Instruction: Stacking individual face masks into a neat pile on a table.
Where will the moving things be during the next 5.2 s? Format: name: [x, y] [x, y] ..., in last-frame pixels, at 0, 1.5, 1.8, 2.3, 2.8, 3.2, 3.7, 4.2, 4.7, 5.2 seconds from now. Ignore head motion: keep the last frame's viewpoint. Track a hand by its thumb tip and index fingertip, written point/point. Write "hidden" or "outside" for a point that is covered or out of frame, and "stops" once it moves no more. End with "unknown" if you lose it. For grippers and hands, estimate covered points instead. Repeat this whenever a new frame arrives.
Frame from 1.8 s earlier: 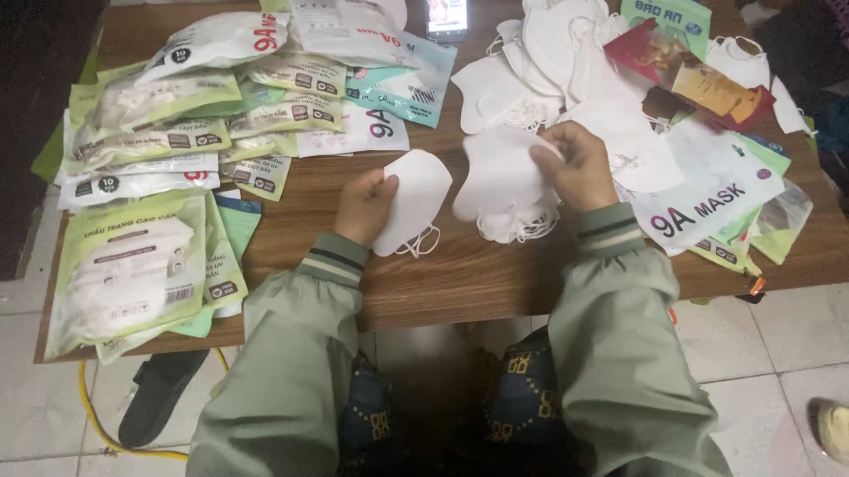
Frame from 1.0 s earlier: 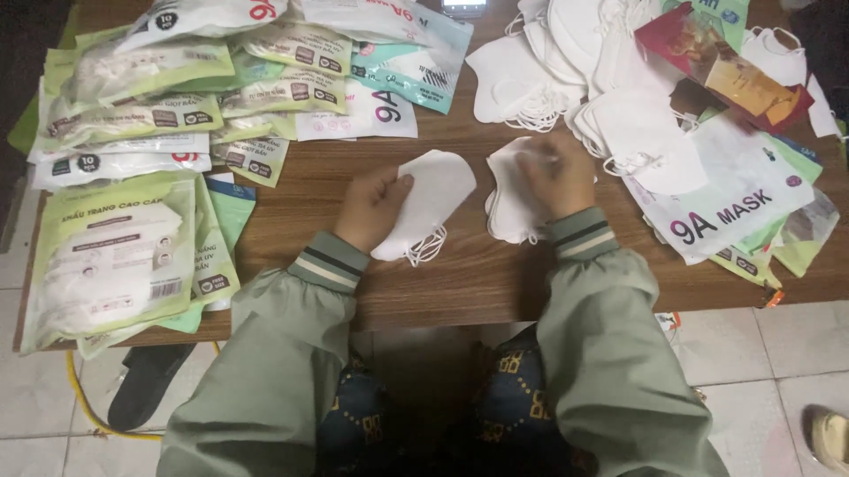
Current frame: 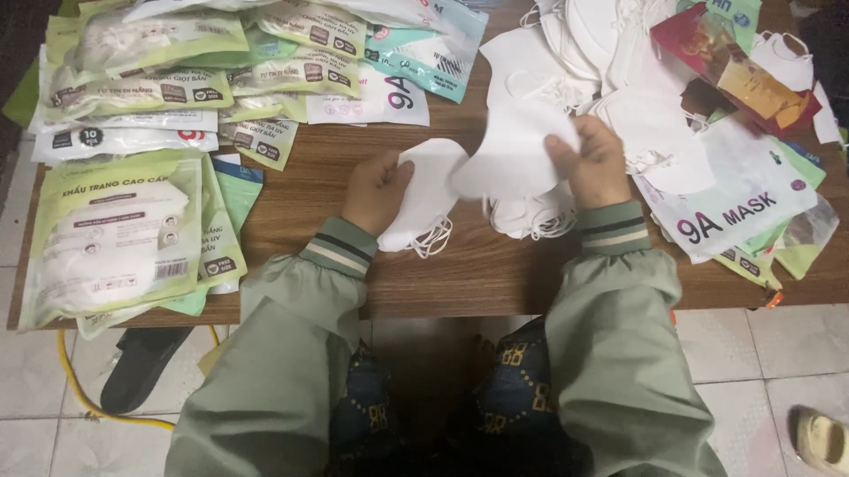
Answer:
stack of white face masks: [421, 195] [429, 196] [427, 198] [414, 213] [432, 202] [431, 201] [428, 202] [409, 204] [426, 212] [436, 206]
white folded face mask: hidden [524, 182] [521, 178] [462, 193] hidden hidden hidden hidden hidden hidden
white folded face mask: hidden hidden hidden hidden [510, 195] [520, 185] [516, 188] [472, 198] [437, 201] [438, 200]
left hand: [405, 163]/[408, 157] [409, 169]/[414, 164] [406, 170]/[411, 166] [414, 173]/[418, 168] [411, 175]/[414, 169] [408, 172]/[412, 166] [404, 174]/[409, 166] [407, 169]/[411, 164] [413, 173]/[418, 167] [426, 188]/[439, 172]
right hand: [550, 138]/[554, 132] [549, 161]/[561, 137] [554, 142]/[559, 136] [494, 165]/[492, 156] [520, 155]/[522, 145] [536, 174]/[555, 151] [549, 147]/[548, 146] [502, 156]/[499, 150] [475, 168]/[471, 169] [470, 162]/[468, 164]

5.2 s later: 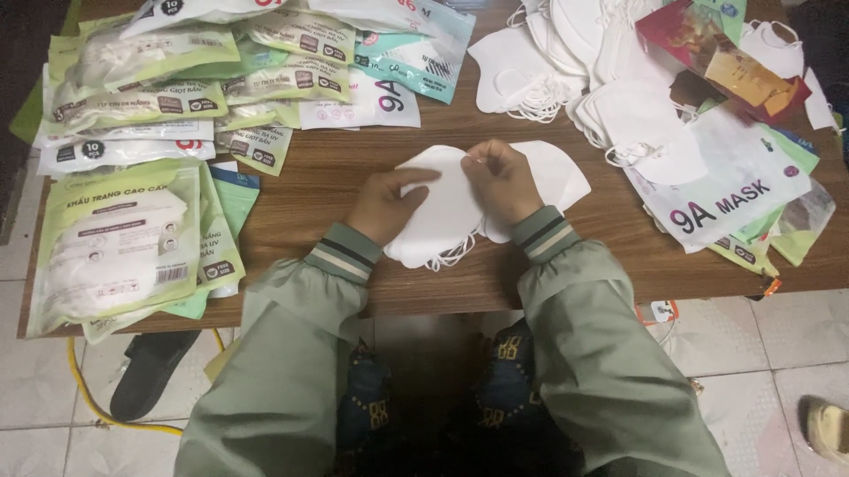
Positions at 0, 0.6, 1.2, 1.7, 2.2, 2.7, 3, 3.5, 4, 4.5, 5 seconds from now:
stack of white face masks: [434, 207] [426, 202] [403, 218] [426, 199] [419, 201] [420, 218] [425, 221] [429, 207] [421, 202] [425, 224] [432, 216]
white folded face mask: [550, 175] [515, 186] [463, 194] hidden hidden hidden hidden hidden hidden hidden hidden
white folded face mask: hidden hidden hidden [509, 182] [512, 164] [453, 200] [443, 206] hidden hidden hidden hidden
white folded face mask: hidden hidden hidden hidden hidden [559, 178] [559, 178] [520, 184] [515, 172] [453, 214] hidden
white folded face mask: hidden hidden hidden hidden hidden hidden hidden hidden hidden [553, 179] [521, 186]
left hand: [424, 189]/[437, 173] [406, 186]/[422, 175] [420, 172]/[422, 169] [407, 169]/[412, 170] [402, 170]/[408, 172] [415, 175]/[422, 180] [419, 178]/[423, 183] [411, 173]/[416, 174] [398, 167]/[404, 171] [425, 185]/[427, 189] [418, 178]/[421, 181]
right hand: [467, 163]/[465, 164] [529, 170]/[545, 150] [491, 161]/[490, 153] [531, 170]/[547, 151] [547, 133]/[556, 123] [479, 168]/[478, 164] [467, 179]/[462, 170] [540, 171]/[559, 152] [543, 138]/[548, 128] [467, 178]/[465, 173] [539, 179]/[553, 156]

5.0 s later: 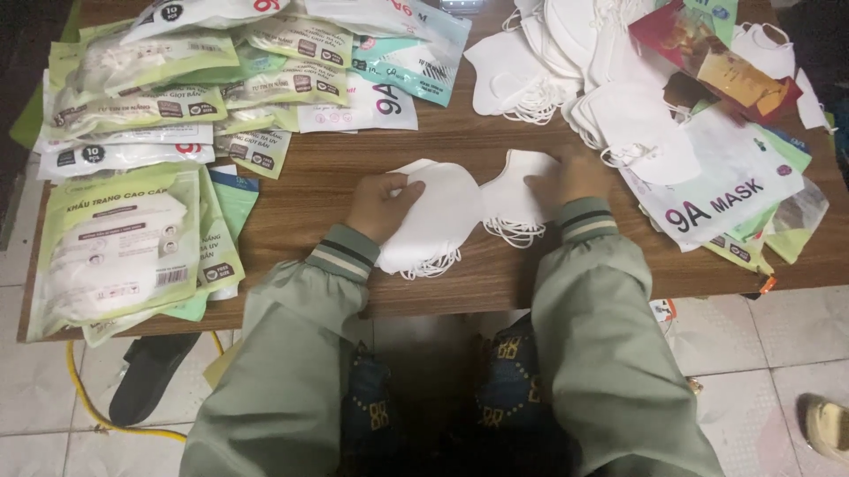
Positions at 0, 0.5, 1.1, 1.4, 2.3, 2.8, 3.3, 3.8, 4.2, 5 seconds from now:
white folded face mask: [517, 187] [518, 183] [461, 206] [447, 214] hidden hidden hidden hidden hidden hidden
white folded face mask: hidden hidden hidden [557, 183] [520, 195] [523, 164] [445, 209] [439, 211] hidden hidden
white folded face mask: hidden hidden hidden hidden hidden hidden [558, 185] [558, 185] [522, 199] [523, 182]
right hand: [535, 179]/[549, 156] [535, 166]/[544, 153] [482, 190]/[484, 162] [457, 201]/[458, 176] [551, 184]/[564, 168] [566, 126]/[571, 127] [471, 168]/[472, 165] [474, 176]/[471, 161] [542, 182]/[555, 159] [549, 161]/[554, 146]

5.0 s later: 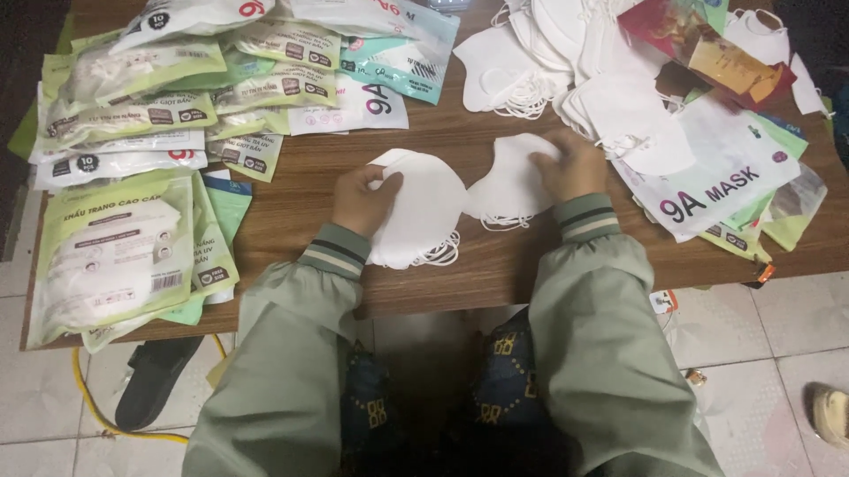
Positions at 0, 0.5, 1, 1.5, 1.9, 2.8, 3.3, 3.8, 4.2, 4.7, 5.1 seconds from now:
stack of white face masks: [417, 208] [416, 210] [415, 209] [410, 222] [415, 226] [421, 217] [422, 210] [416, 221] [419, 216] [409, 221] [422, 219]
white folded face mask: [512, 179] [504, 189] [506, 185] [439, 207] [429, 217] hidden hidden hidden hidden hidden hidden
white folded face mask: hidden hidden hidden [543, 170] [543, 170] [516, 182] [510, 151] [446, 197] [431, 197] [452, 178] [428, 213]
left hand: [394, 178]/[396, 180] [393, 177]/[395, 179] [392, 176]/[394, 179] [401, 176]/[403, 179] [410, 185]/[408, 186] [403, 184]/[402, 184] [402, 172]/[399, 170] [399, 173]/[405, 167] [396, 171]/[404, 164] [387, 171]/[393, 165] [388, 171]/[398, 164]
right hand: [538, 157]/[543, 142] [533, 172]/[540, 157] [537, 162]/[537, 157] [467, 183]/[464, 166] [444, 183]/[443, 166] [533, 177]/[554, 157] [529, 136]/[547, 124] [476, 163]/[471, 161] [464, 163]/[459, 164] [485, 144]/[483, 155] [440, 180]/[445, 190]

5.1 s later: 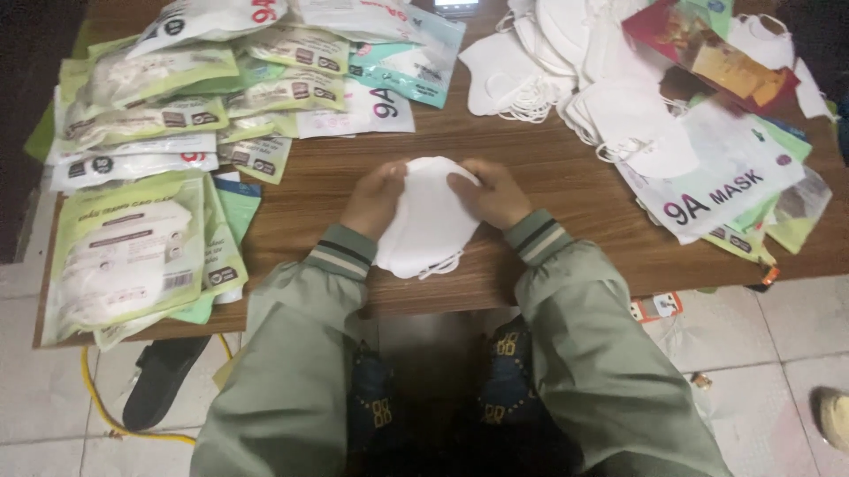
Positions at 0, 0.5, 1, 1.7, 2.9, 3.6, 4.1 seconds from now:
stack of white face masks: [428, 216] [385, 177] [376, 171] [385, 193] [450, 181] [444, 194] [432, 185]
small bunch of white face masks: hidden [415, 226] [435, 218] [523, 198] [548, 218] stops
white folded face mask: hidden hidden hidden hidden hidden [531, 193] [537, 158]
left hand: [396, 167]/[406, 161] [361, 166]/[363, 143] [349, 156]/[354, 146] [375, 170]/[373, 157] [448, 154]/[449, 150] [428, 166]/[431, 169] [411, 153]/[419, 157]
right hand: [448, 177]/[452, 187] [453, 164]/[448, 158] [406, 215]/[410, 203] [501, 193]/[534, 139] [492, 157]/[501, 153] [539, 189]/[557, 156] [570, 134]/[574, 126]

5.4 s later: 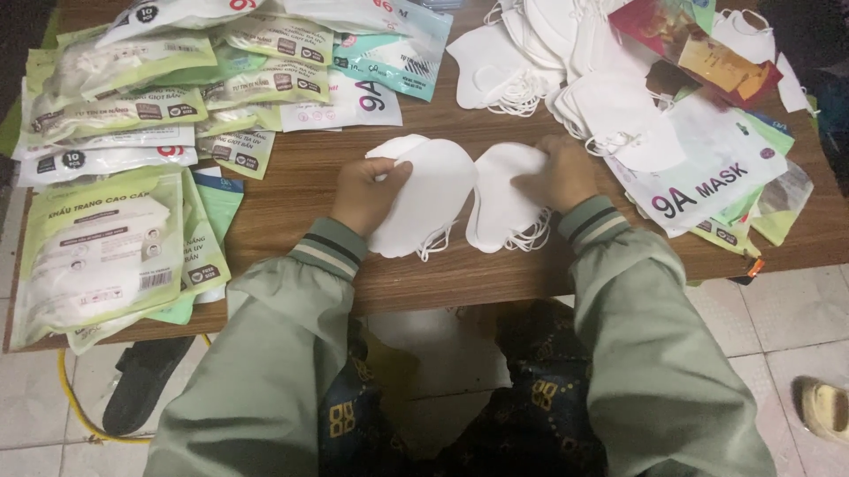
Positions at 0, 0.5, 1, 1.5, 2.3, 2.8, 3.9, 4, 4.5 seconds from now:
stack of white face masks: [421, 195] [413, 186] [402, 195] [401, 197] [422, 191] [416, 187] [425, 202] [425, 203] [409, 199]
white folded face mask: [509, 191] [515, 159] [452, 184] [462, 172] hidden hidden hidden hidden hidden
white folded face mask: hidden hidden hidden hidden [504, 198] [518, 159] hidden hidden hidden
white folded face mask: hidden hidden hidden hidden hidden [494, 206] [506, 191] [509, 189] [457, 187]
right hand: [519, 178]/[535, 153] [549, 117]/[555, 100] [487, 143]/[489, 136] [505, 135]/[501, 131] [524, 182]/[535, 164] [539, 143]/[543, 141] [516, 179]/[529, 155] [523, 176]/[530, 163] [473, 163]/[478, 149]

